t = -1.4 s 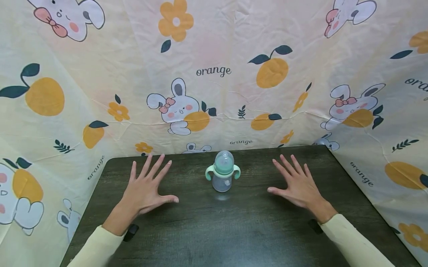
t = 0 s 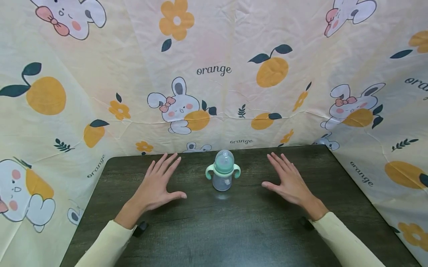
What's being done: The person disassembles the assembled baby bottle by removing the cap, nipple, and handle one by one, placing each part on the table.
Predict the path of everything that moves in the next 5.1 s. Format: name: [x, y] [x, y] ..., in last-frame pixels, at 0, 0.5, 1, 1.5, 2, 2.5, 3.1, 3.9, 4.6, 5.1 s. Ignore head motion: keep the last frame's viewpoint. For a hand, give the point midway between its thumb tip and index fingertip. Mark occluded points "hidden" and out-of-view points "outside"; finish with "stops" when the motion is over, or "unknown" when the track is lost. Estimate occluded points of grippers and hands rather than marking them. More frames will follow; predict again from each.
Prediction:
left hand: [182, 177] [196, 174] [206, 173] [213, 172] [221, 168] [224, 166] stops
right hand: [265, 169] [253, 167] [245, 163] [238, 161] [228, 158] [224, 160] [222, 161] stops

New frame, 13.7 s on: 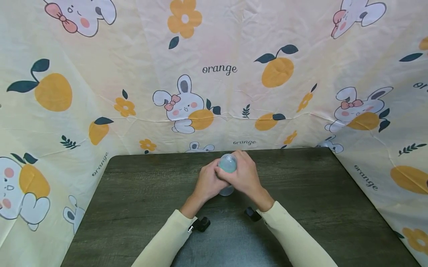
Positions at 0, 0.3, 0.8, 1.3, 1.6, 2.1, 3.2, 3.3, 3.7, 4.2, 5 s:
clear dome bottle cap: [228, 163] [229, 164] [229, 164] [230, 166] [231, 166] [231, 166] [232, 163] [233, 162] [232, 160] [240, 159] [240, 158]
right hand: [221, 165] [222, 165] [222, 166] [222, 168] [223, 168] [226, 163] [229, 158] [228, 157] [229, 155] [235, 155] [237, 152]

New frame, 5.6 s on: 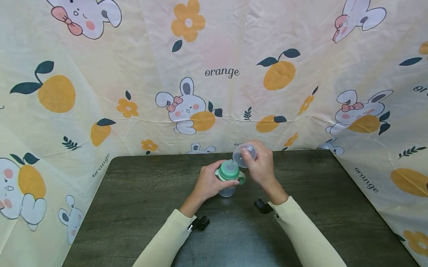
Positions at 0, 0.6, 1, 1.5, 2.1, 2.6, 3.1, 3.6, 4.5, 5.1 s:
clear dome bottle cap: [245, 155] [251, 156] [254, 158] [257, 160] [261, 163] [264, 163] [266, 166] [267, 167] [271, 171] [270, 174]
right hand: [242, 149] [249, 149] [252, 150] [256, 153] [261, 156] [264, 158] [266, 161] [267, 162] [270, 166] [270, 168]

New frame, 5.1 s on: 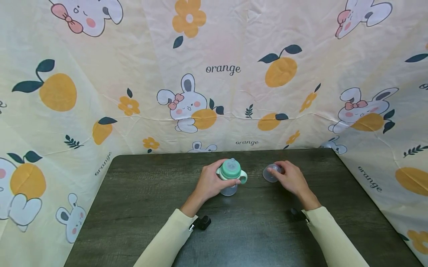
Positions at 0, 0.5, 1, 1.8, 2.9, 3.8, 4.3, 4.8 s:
right hand: [272, 167] [272, 167] [271, 167] [270, 162] [231, 166] [227, 168] stops

